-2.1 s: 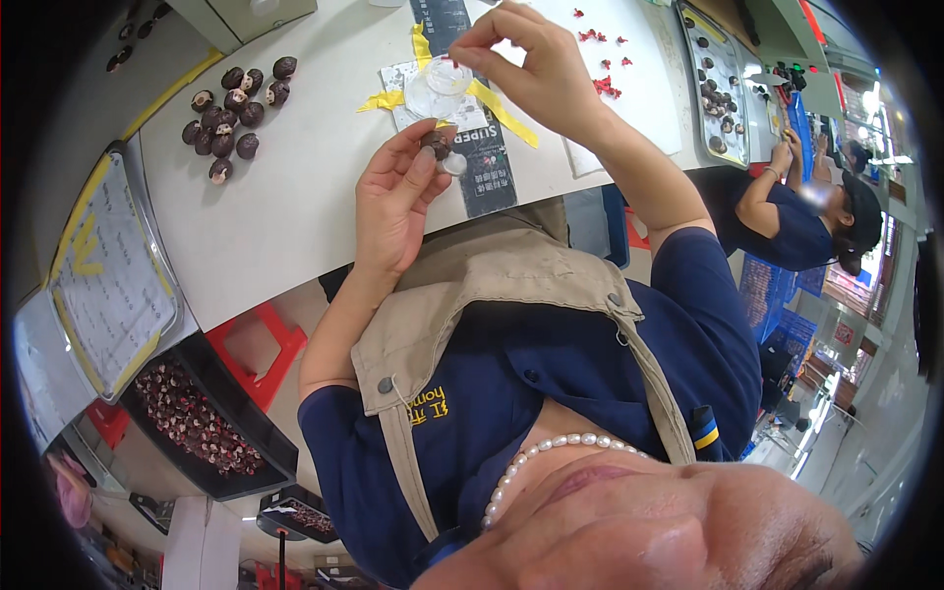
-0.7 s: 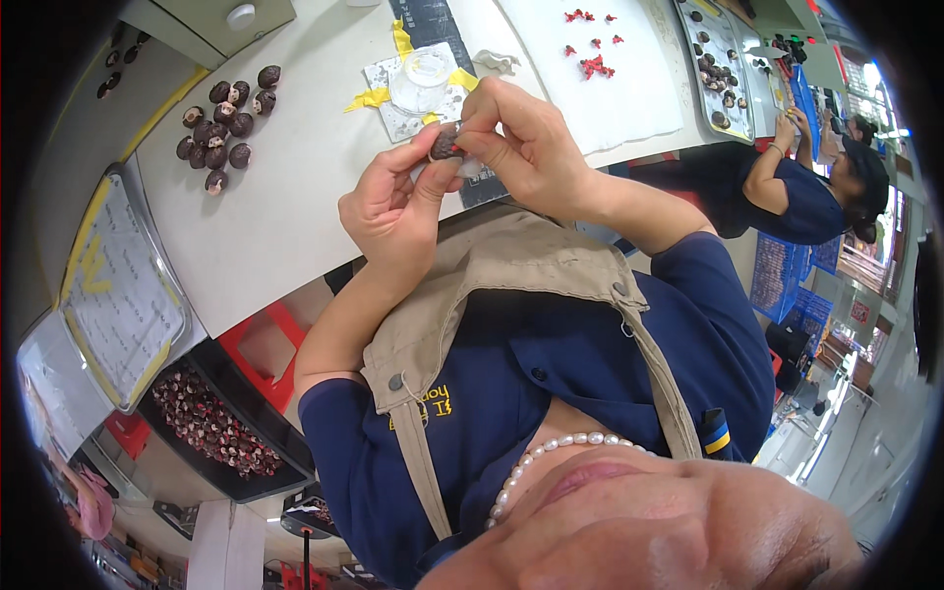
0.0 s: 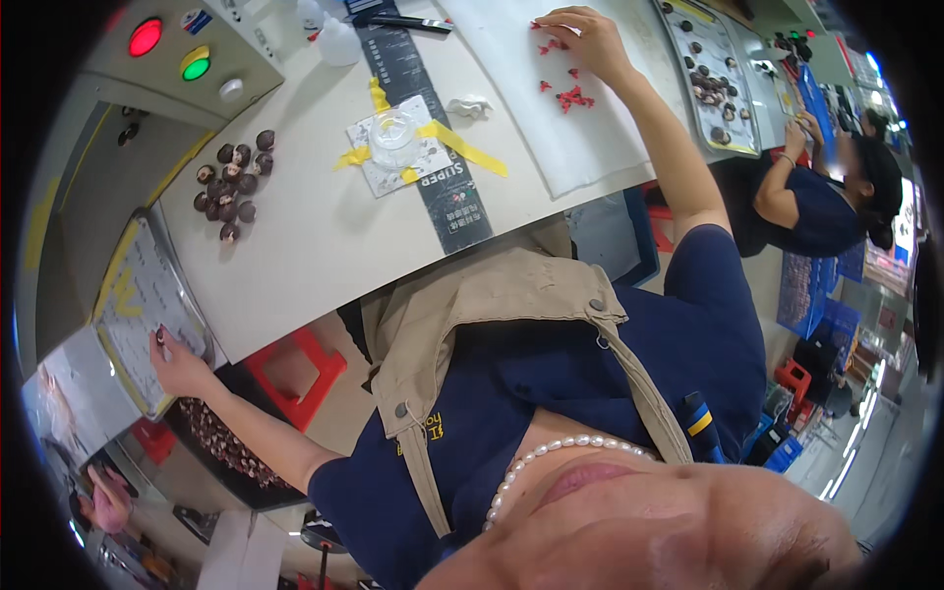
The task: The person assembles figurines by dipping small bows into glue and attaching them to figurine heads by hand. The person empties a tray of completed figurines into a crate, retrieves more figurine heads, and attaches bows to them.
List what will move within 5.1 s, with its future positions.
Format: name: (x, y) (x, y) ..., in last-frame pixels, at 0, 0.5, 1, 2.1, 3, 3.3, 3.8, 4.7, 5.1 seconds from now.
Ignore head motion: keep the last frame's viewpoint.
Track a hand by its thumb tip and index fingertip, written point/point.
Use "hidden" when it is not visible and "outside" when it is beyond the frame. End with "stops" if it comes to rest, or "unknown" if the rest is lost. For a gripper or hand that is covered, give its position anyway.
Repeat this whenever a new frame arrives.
brown-haired figurine: (265, 140) (272, 135) (311, 177) (379, 229) (410, 180) (407, 186) (433, 184) (155, 323) (139, 242)
small red bow: (534, 25) (516, 19) (504, 17) (338, 160) (395, 181) (396, 192) (430, 192) hidden hidden
left hand: (163, 326)/(153, 329) (266, 146)/(258, 127) (277, 201)/(288, 169) (340, 249)/(345, 225) (390, 195)/(386, 167) (393, 205)/(381, 175) (424, 206)/(409, 174) (163, 323)/(152, 324) (251, 185)/(246, 160)
right hand: (554, 24)/(549, 18) (526, 20)/(522, 16) (509, 12)/(511, 10) (349, 147)/(360, 145) (402, 176)/(409, 170) (407, 183)/(417, 180) (437, 186)/(452, 185) (537, 86)/(556, 83) (528, 95)/(525, 91)

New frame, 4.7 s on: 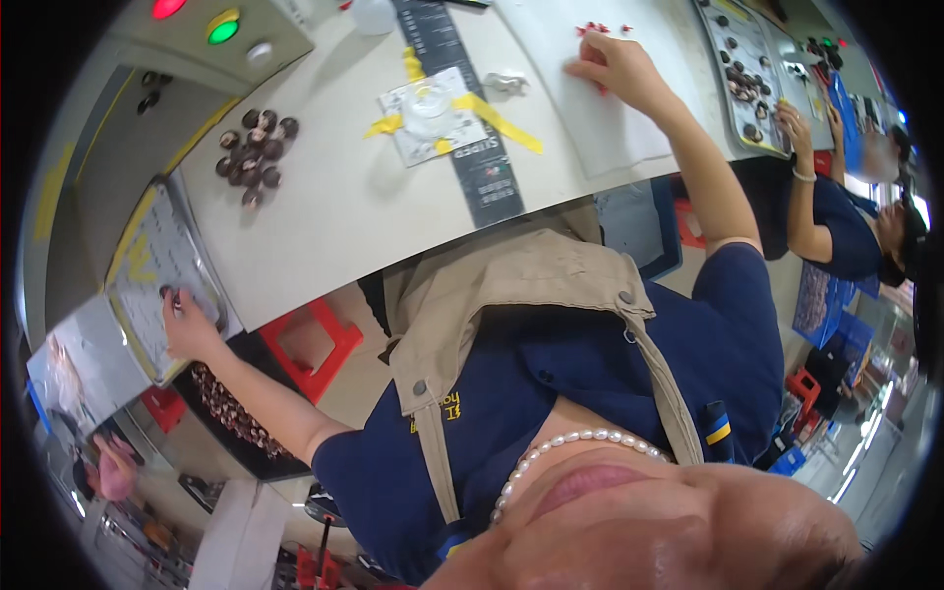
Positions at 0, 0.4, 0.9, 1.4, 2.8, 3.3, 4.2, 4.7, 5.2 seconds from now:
brown-haired figurine: (170, 295) (153, 214) stops
brown-haired figurine: (268, 119) (282, 126) (390, 193) (415, 190) (447, 150) (467, 148) (187, 336) stops
brown-haired figurine: (288, 128) (288, 128) (288, 128) (288, 128) (288, 128) (288, 128) (288, 128) (314, 112) (381, 200)
small red bow: hidden (560, 69) (416, 109) (381, 115) (449, 149) (477, 148) hidden hidden hidden
small red bow: hidden hidden hidden hidden hidden hidden (555, 16) (539, 111) (409, 126)
left hand: (178, 294)/(167, 296) (275, 151)/(270, 126) (383, 206)/(377, 187) (385, 208)/(389, 181) (441, 164)/(430, 134) (473, 160)/(463, 131) (193, 214)/(179, 208) (324, 122)/(314, 99) (376, 210)/(369, 181)
right hand: (571, 63)/(591, 61) (565, 70)/(561, 66) (423, 95)/(429, 89) (392, 97)/(401, 95) (450, 139)/(466, 135) (479, 139)/(502, 141) (565, 18)/(570, 9) (547, 102)/(536, 95) (430, 114)/(427, 109)

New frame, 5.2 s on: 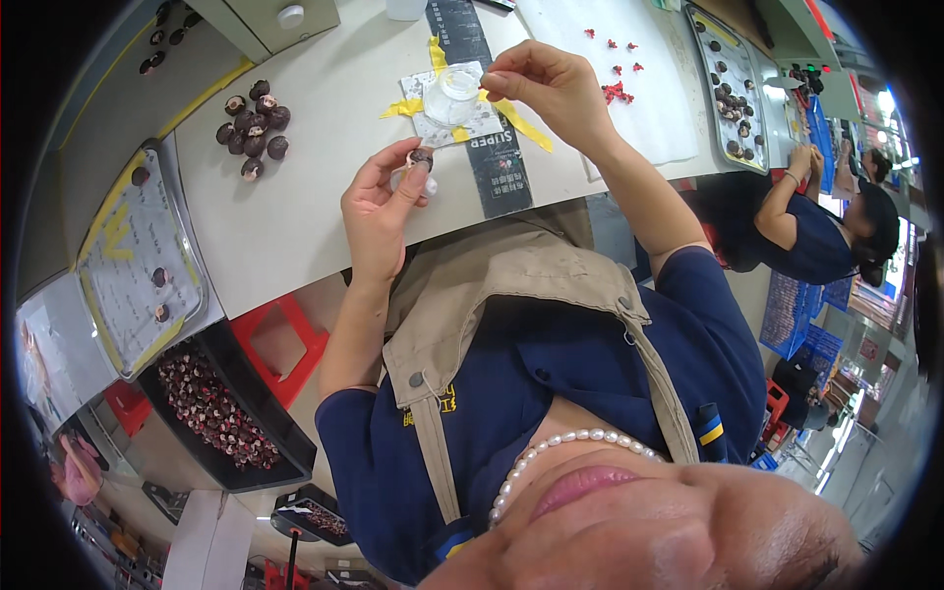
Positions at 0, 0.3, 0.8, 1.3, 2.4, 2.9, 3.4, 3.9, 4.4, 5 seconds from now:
brown-haired figurine: (420, 162) (423, 168) (446, 150) (474, 131) (480, 141) (152, 283) (163, 279) stops
brown-haired figurine: hidden hidden hidden hidden hidden hidden (271, 67) (403, 139) (421, 184) (478, 120)
small red bow: (485, 81) (450, 78) (453, 65) (492, 111) (498, 139) (154, 272) (167, 270) stops
small red bow: hidden hidden hidden hidden hidden hidden (590, 56) (505, 90) (441, 70) (487, 107)
left hand: (419, 168)/(412, 139) (413, 176)/(410, 152) (440, 154)/(434, 127) (487, 130)/(478, 105) (496, 145)/(488, 114) (152, 268)/(138, 277) (265, 72)/(257, 66) (390, 146)/(390, 121) (417, 183)/(422, 163) (461, 127)/(462, 105)
right hand: (493, 79)/(488, 76) (449, 73)/(456, 65) (466, 64)/(467, 50) (508, 101)/(516, 97) (520, 123)/(529, 124) (614, 23)/(614, 16) (601, 52)/(594, 43) (520, 85)/(514, 82) (450, 65)/(452, 60) (496, 93)/(504, 89)

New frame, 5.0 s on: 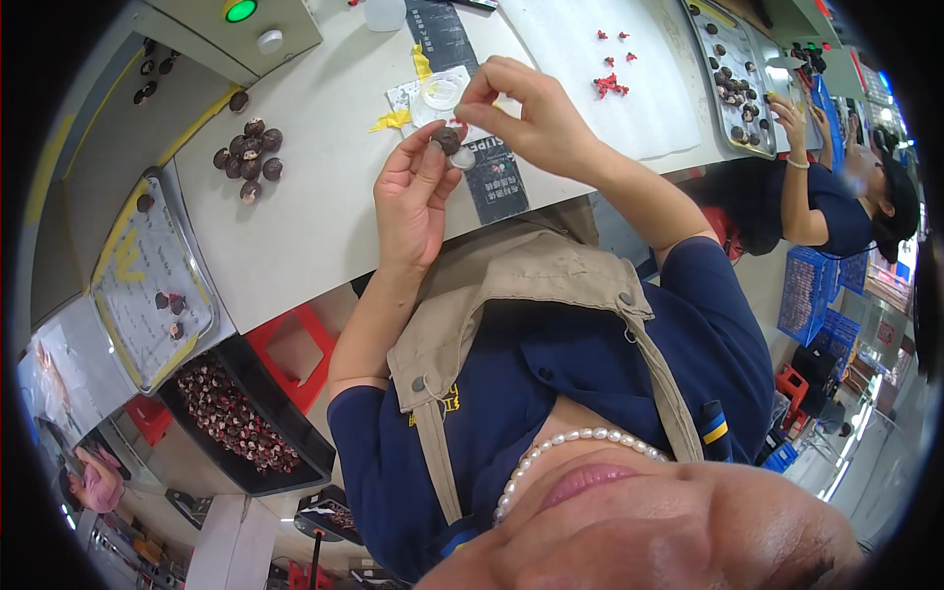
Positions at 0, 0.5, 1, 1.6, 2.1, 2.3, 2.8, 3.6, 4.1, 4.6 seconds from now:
brown-haired figurine: (447, 142) (465, 134) (455, 139) (173, 248) (164, 289) stops
brown-haired figurine: (239, 100) (239, 100) (239, 100) (239, 100) (239, 100) (232, 103) (420, 195) (438, 169) (459, 145) (468, 139)
small red bow: (459, 125) (478, 128) (304, 172) (175, 238) hidden hidden hidden hidden hidden hidden
small red bow: (602, 35) (602, 35) (602, 35) (602, 35) (598, 23) (586, 24) (506, 76) (434, 79) (461, 135) (474, 139)
left hand: (436, 147)/(437, 123) (463, 141)/(456, 114) (462, 146)/(451, 117) (182, 245)/(167, 242) (210, 125)/(194, 120) (242, 100)/(232, 89) (418, 196)/(415, 166) (425, 180)/(423, 152) (460, 153)/(453, 126) (474, 147)/(458, 118)
right hand: (466, 110)/(474, 104) (484, 117)/(495, 116) (468, 126)/(491, 126) (624, 31)/(628, 28) (606, 20)/(610, 19) (594, 21)/(601, 20) (513, 63)/(514, 60) (435, 73)/(450, 71) (471, 123)/(486, 120) (488, 116)/(503, 114)

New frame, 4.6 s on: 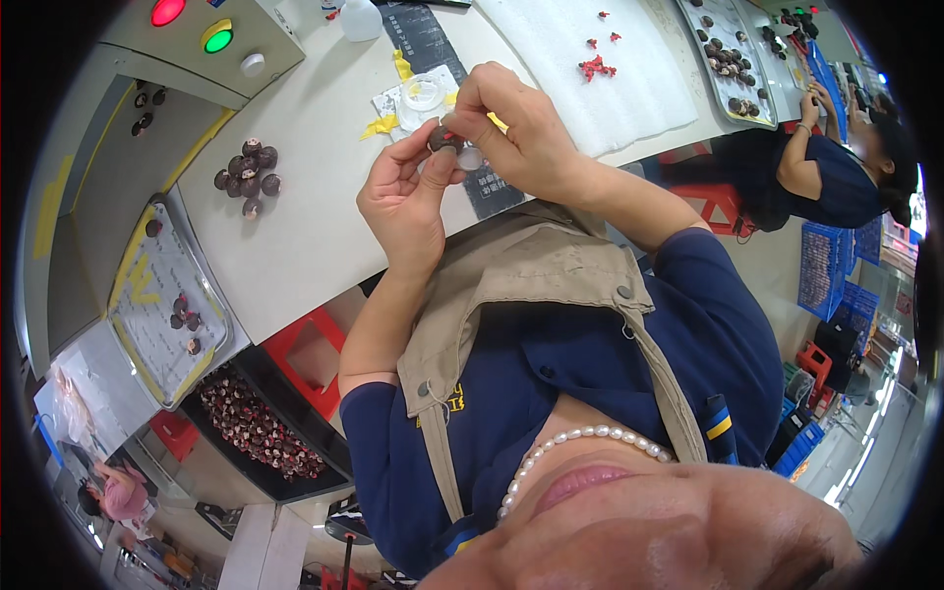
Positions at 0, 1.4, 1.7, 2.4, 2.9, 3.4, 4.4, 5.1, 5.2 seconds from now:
brown-haired figurine: (445, 142) (172, 284) stops
brown-haired figurine: (252, 147) (252, 147) (240, 130) (420, 187) (427, 162) (445, 144) (482, 127) (309, 205) (293, 222)
small red bow: hidden (611, 14) (555, 58) (402, 92) (412, 93) (453, 137) (494, 111) (293, 201) (268, 231)
left hand: (445, 150)/(429, 123) (228, 160)/(216, 145) (249, 145)/(240, 126) (403, 197)/(401, 170) (412, 174)/(412, 147) (450, 152)/(438, 122) (479, 120)/(490, 97) (287, 227)/(285, 186) (268, 248)/(265, 208)
right hand: (453, 119)/(469, 115) (616, 22)/(613, 13) (578, 51)/(564, 40) (411, 87)/(417, 80) (421, 91)/(429, 85) (464, 129)/(473, 126) (565, 70)/(560, 60) (621, 33)/(620, 26) (619, 34)/(616, 24)

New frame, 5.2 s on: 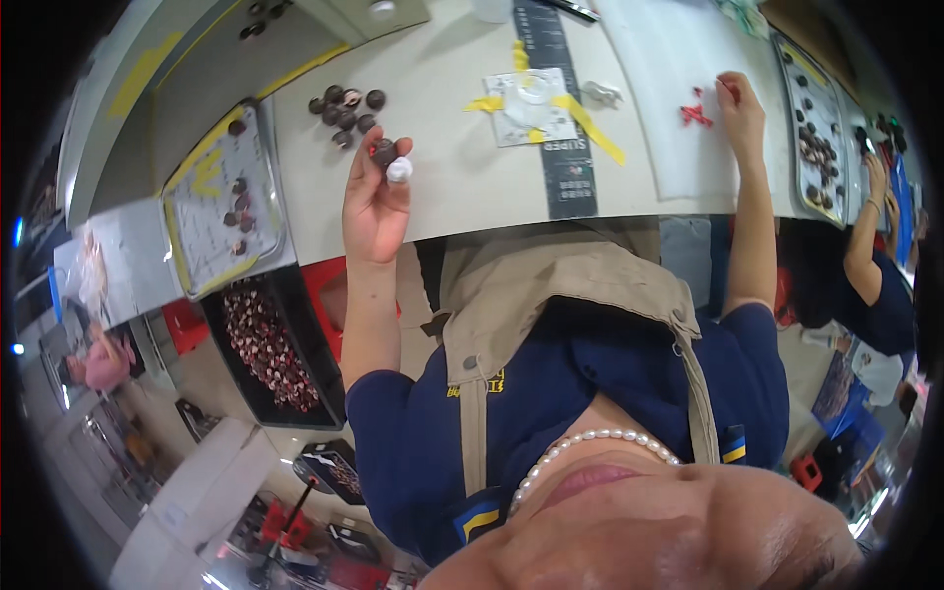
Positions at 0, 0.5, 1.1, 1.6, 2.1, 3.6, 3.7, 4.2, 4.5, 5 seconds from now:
brown-haired figurine: (386, 156) (221, 171) (236, 169) stops
brown-haired figurine: hidden (335, 94) (343, 97) (447, 128) (508, 156) (574, 118) (588, 122) (644, 130) (661, 128) (238, 161)
small red bow: (373, 150) (216, 168) hidden hidden hidden hidden hidden hidden hidden hidden
small red bow: hidden (700, 95) (639, 117) (541, 76) (532, 78) (588, 120) (544, 114) (387, 117) (317, 130) (240, 154)
left hand: (369, 164)/(376, 130) (225, 168)/(214, 161) (360, 91)/(354, 82) (449, 132)/(453, 108) (498, 156)/(501, 133) (579, 122)/(573, 100) (584, 114)/(587, 100) (631, 113)/(651, 117) (639, 118)/(653, 108) (256, 143)/(245, 146)
right hand: (723, 83)/(722, 74) (716, 91)/(714, 79) (646, 115)/(643, 110) (549, 74)/(558, 73) (536, 74)/(547, 73) (594, 114)/(611, 119) (602, 119)/(619, 116) (629, 153)/(648, 114) (665, 152)/(688, 112) (716, 82)/(722, 80)

